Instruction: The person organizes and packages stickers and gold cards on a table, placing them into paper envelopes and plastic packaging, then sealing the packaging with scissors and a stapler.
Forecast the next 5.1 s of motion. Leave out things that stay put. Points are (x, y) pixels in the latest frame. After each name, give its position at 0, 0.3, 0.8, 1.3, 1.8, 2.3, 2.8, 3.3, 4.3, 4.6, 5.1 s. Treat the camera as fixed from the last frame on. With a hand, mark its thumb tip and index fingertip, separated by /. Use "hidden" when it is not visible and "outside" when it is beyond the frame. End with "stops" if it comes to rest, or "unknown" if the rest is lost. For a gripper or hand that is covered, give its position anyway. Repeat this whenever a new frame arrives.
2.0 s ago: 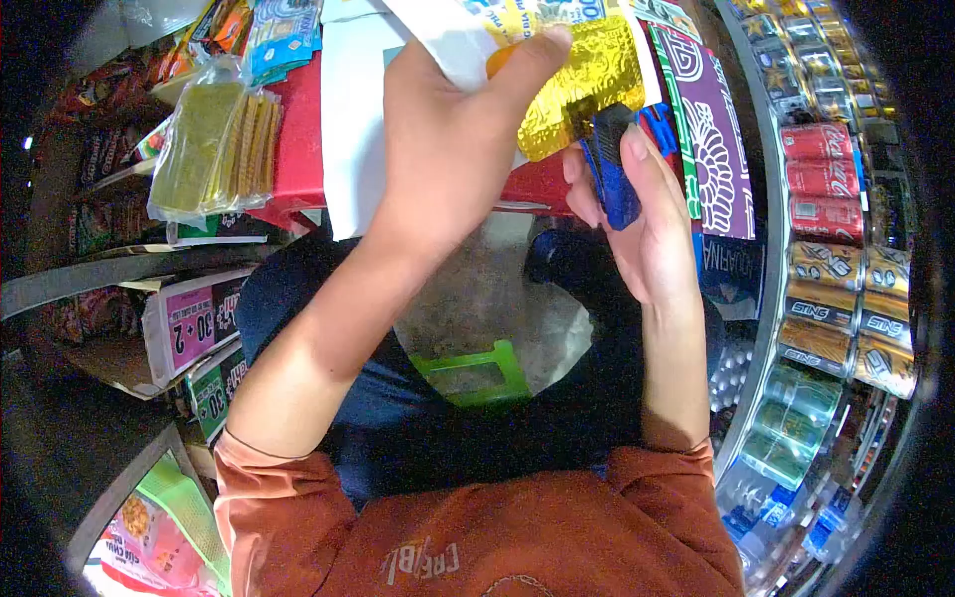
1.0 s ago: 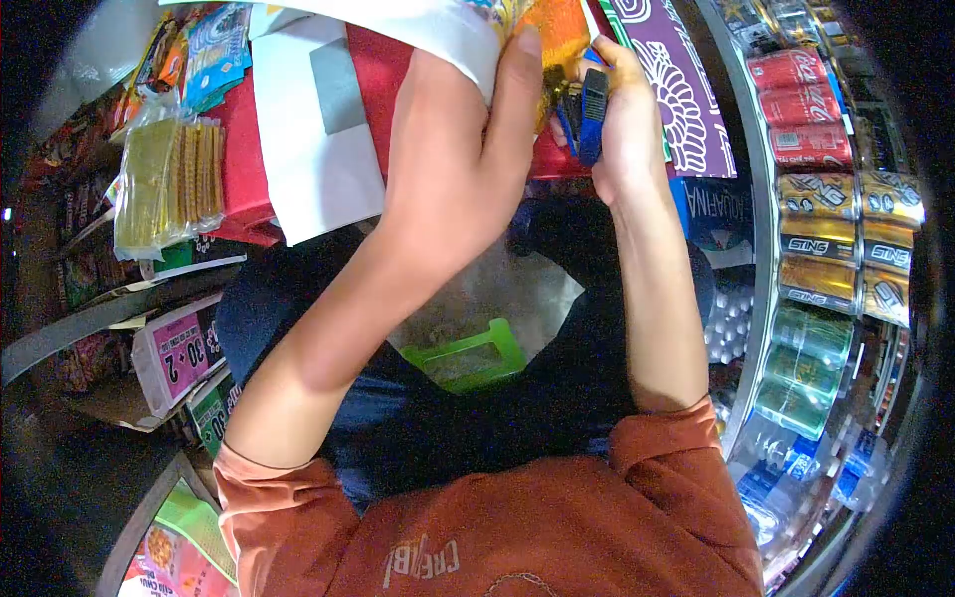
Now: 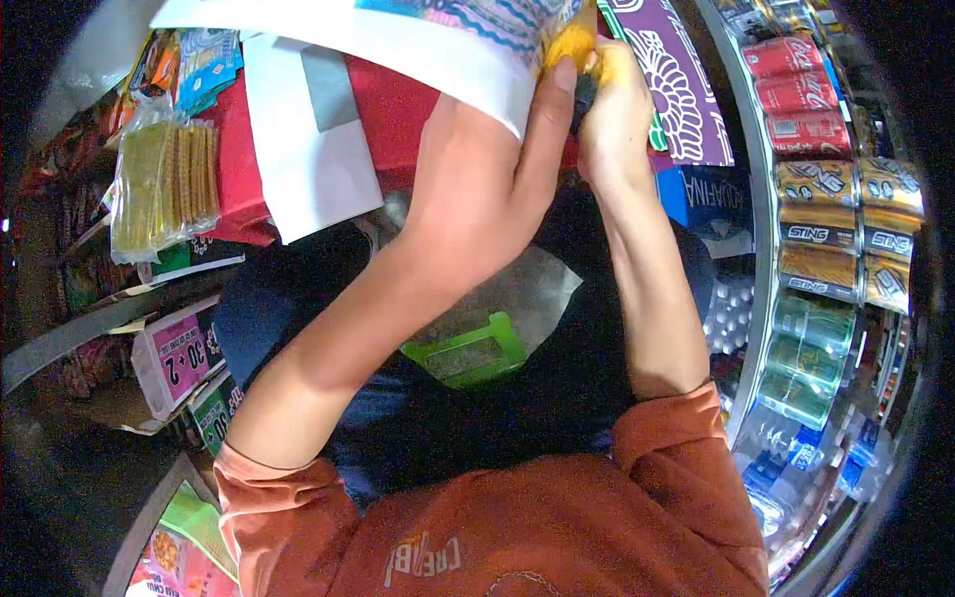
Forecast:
blue stapler: (583, 96) (577, 97) (616, 98) (731, 110) (739, 91) (473, 6) (418, 42) (405, 55) (371, 55) stops
white paper bundle with gold cards and blue notes: (440, 30) (441, 20) (336, 1) (645, 9) (552, 115) (492, 96) (454, 114) (455, 120) (450, 135) stops
left hand: (570, 85)/(557, 66) (563, 81)/(548, 65) (454, 31)/(441, 12) (476, 75)/(525, 13) (461, 156)/(464, 40) (432, 212)/(415, 108) (409, 187)/(398, 124) (417, 172)/(396, 109) (417, 184)/(401, 118) stops
right hand: (591, 47)/(573, 46) (612, 32)/(560, 47) (648, 32)/(573, 54) (766, 71)/(722, 45) (762, 46)/(737, 36) (485, 25)/outside (439, 49)/(440, 10) (431, 74)/(425, 32) (380, 53)/(408, 54) (382, 59)/(407, 55) (378, 65)/(400, 55)

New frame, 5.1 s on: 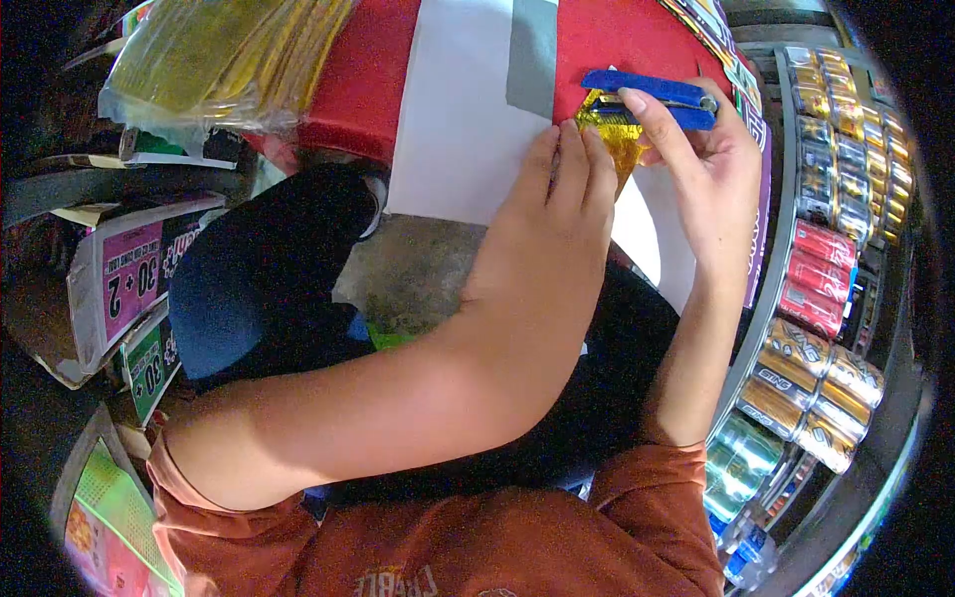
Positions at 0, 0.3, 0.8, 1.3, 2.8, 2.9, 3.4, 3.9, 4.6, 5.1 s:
blue stapler: (651, 100) (642, 97) (652, 98) (651, 99) (679, 96) (707, 92) (694, 105) stops
white paper bundle with gold cards and blue notes: (645, 221) (641, 223) (648, 217) (645, 216) (662, 213) (666, 208) (671, 201) (707, 257) (694, 177) (748, 30)
left hand: (581, 235)/(603, 154) (579, 236)/(600, 155) (584, 236)/(599, 156) (581, 234)/(600, 156) (578, 241)/(620, 154) (572, 245)/(626, 155) (581, 218)/(650, 142) (675, 278)/(699, 246) (704, 52)/(671, 50) unknown
right hand: (635, 100)/(644, 102) (626, 100)/(647, 108) (643, 97)/(653, 109) (633, 97)/(647, 107) (670, 106)/(683, 90) (701, 102)/(705, 92) (709, 130)/(718, 127) (803, 197)/(795, 171) (800, 212)/(779, 166) (813, 115)/(796, 94)

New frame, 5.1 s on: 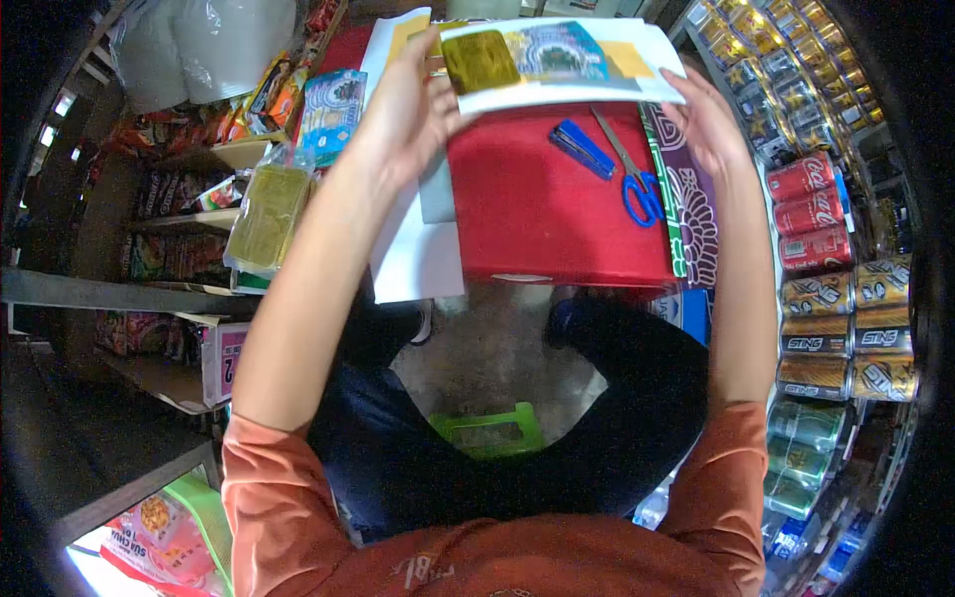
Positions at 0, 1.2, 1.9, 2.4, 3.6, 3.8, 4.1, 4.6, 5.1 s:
white paper bundle with gold cards and blue notes: (555, 63) (533, 34) (533, 34) (533, 34) (533, 34) (533, 34) (533, 34) (533, 34) hidden
purple patterned paper: (692, 194) (692, 194) (705, 206) (693, 182) (574, 177) (608, 167) (621, 169) (630, 167) (510, 171)
left hand: (438, 31)/(466, 52) (561, 192)/(576, 196) (569, 210)/(583, 214) (611, 239)/(596, 189) (512, 150)/(551, 158) (545, 174)/(575, 190) (557, 196)/(566, 219) (582, 212)/(592, 207) (489, 147)/(485, 140)
right hand: (668, 72)/(660, 65) (709, 197)/(739, 199) (722, 201)/(723, 205) (728, 175)/(724, 165) (639, 169)/(625, 157) (671, 158)/(656, 144) (678, 158)/(665, 146) (689, 156)/(675, 144) (632, 172)/(620, 165)

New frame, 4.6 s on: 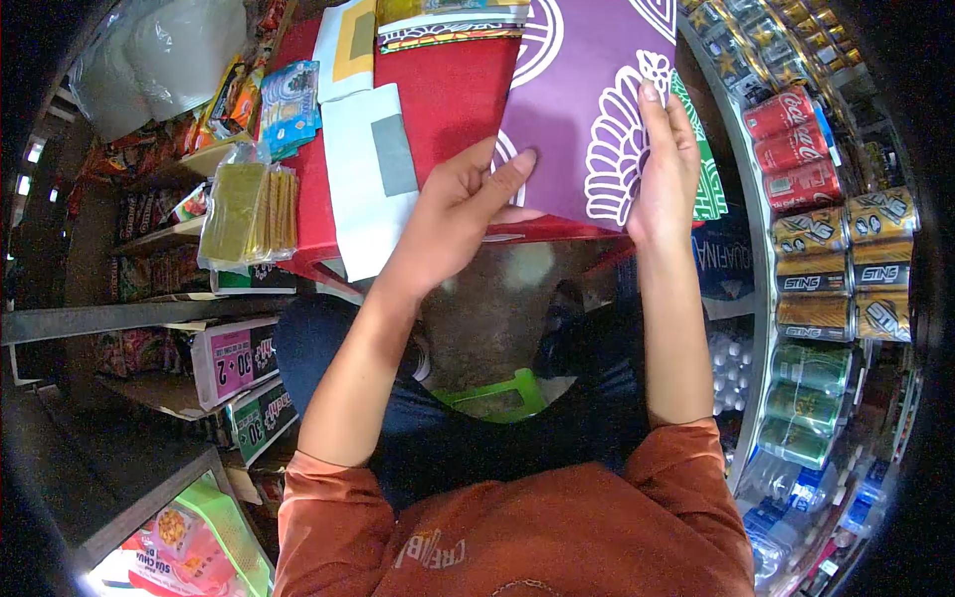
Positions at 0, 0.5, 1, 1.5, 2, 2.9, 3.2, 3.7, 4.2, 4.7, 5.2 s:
blue stapler: (550, 102) (550, 102) (572, 102) (554, 109) (470, 121) (511, 120) (511, 64) (530, 72) (537, 113) (555, 215) (469, 95)
purple patterned paper: (582, 107) (461, 131) (486, 147) (487, 141) (479, 152) (481, 150) (483, 146) (486, 126) (486, 135) stops
left hand: (532, 157)/(549, 154) (430, 108)/(430, 103) (439, 118)/(432, 128) (544, 209)/(532, 160) (572, 265)/(535, 173) (562, 259)/(534, 177) (560, 258)/(537, 177) (542, 211)/(537, 153) (517, 78)/(505, 66) (523, 91)/(506, 70) outside/(439, 27)
right hand: (647, 91)/(631, 81) (589, 114)/(577, 111) (577, 115)/(592, 102) (568, 128)/(580, 118) (486, 135)/(487, 112) (531, 134)/(539, 115) (525, 71)/(533, 57) (548, 87)/(555, 69) (551, 127)/(546, 106) (587, 233)/(575, 203) (488, 109)/(484, 84)

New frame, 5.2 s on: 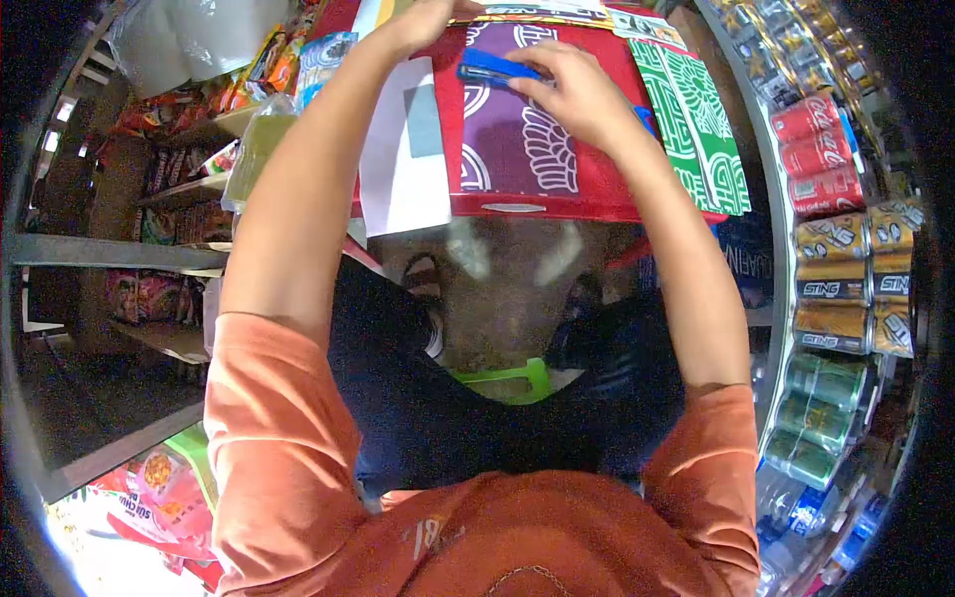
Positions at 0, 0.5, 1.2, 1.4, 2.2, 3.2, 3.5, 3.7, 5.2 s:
blue stapler: (500, 70) (475, 96) (496, 202) (528, 161) (608, 79) stops
white folded paper with silver patch: (406, 149) (406, 149) (406, 149) (406, 149) (406, 149) (406, 149) (406, 149) (323, 173) (449, 124)
left hand: outside/(475, 8) (488, 25)/(465, 49) (487, 56)/(481, 36) (488, 47)/(481, 35) (467, 81)/(475, 80) (298, 67)/(343, 46) (271, 80)/(317, 55) (271, 83)/(316, 56) (373, 84)/(420, 65)
right hand: (517, 82)/(515, 60) (488, 106)/(482, 87) (521, 209)/(504, 186) (558, 176)/(549, 147) (558, 138)/(571, 105) (371, 192)/(381, 125) (366, 198)/(372, 143) (384, 166)/(396, 140) (467, 91)/(477, 93)

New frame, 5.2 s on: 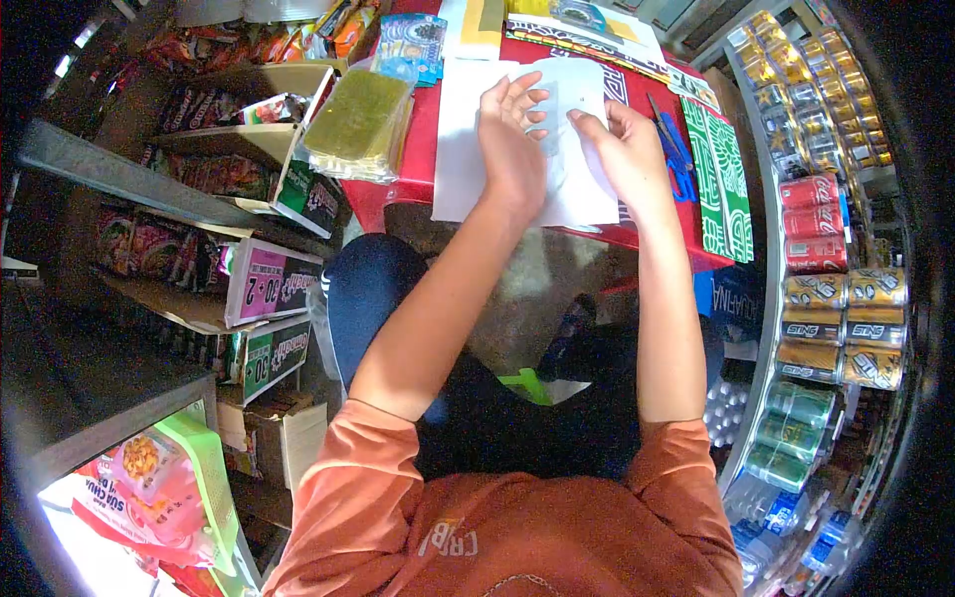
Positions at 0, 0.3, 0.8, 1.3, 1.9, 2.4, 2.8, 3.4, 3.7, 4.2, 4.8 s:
white folded paper with silver patch: (567, 142) (573, 136) (613, 159) (590, 161) (578, 168) (602, 162) (625, 180) (631, 178) (638, 173) (644, 175) (650, 169)
left hand: (497, 80)/(538, 77) (484, 80)/(527, 78) (504, 82)/(543, 88) (510, 85)/(549, 94) (513, 86)/(543, 95) (585, 99)/(574, 87) (630, 136)/(624, 136) (632, 136)/(625, 135) (633, 136)/(622, 134) (637, 137)/(628, 135) (640, 171)/(634, 168)
right hand: (576, 115)/(575, 118) (609, 115)/(608, 116) (671, 146)/(671, 162) (664, 113)/(622, 139) (650, 128)/(628, 131) (629, 149)/(622, 144) (650, 165)/(640, 150) (654, 167)/(643, 152) (670, 155)/(662, 143) (699, 153)/(693, 145) (687, 166)/(677, 147)

